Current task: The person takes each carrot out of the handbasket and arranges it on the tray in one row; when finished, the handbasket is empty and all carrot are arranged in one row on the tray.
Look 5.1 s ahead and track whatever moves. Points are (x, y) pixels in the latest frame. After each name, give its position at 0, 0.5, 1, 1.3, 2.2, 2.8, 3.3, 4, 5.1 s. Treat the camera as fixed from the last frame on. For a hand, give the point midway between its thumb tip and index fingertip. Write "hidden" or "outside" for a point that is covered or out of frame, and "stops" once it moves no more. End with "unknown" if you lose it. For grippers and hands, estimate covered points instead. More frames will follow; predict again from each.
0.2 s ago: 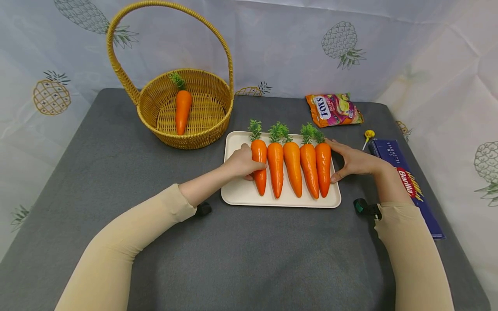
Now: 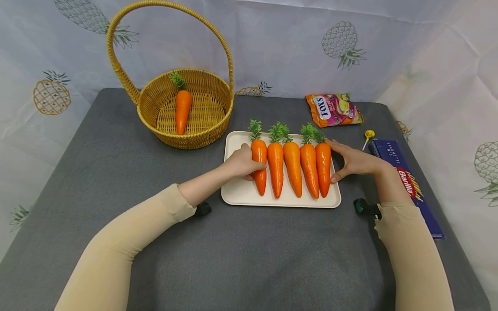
left hand: (258, 159) (254, 158) (248, 142) (246, 133) (215, 97) (191, 84) (180, 81) (177, 87) (178, 99)

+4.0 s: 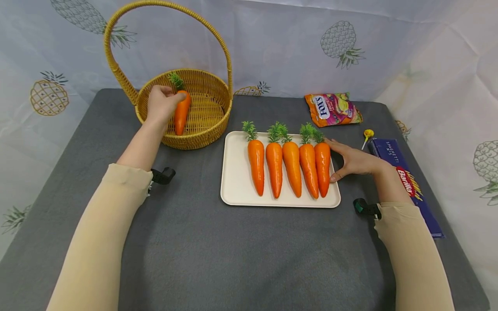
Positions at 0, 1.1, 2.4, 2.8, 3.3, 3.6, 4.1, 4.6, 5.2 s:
orange carrot with green top: (182, 107) (182, 107) (181, 108) (179, 106) (188, 95) (195, 93) (207, 99) (219, 112) (231, 129)
left hand: (175, 87) (176, 99) (179, 115) (174, 110) (188, 101) (196, 99) (207, 108) (218, 123) (230, 138)

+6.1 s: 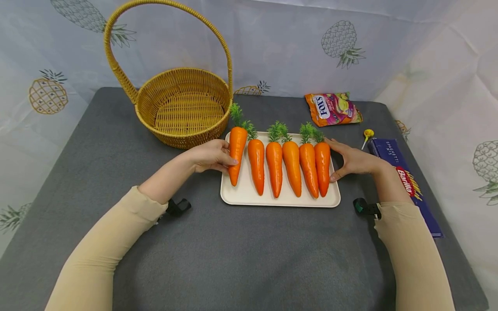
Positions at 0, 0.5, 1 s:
left hand: (236, 158) (237, 161) (241, 169)

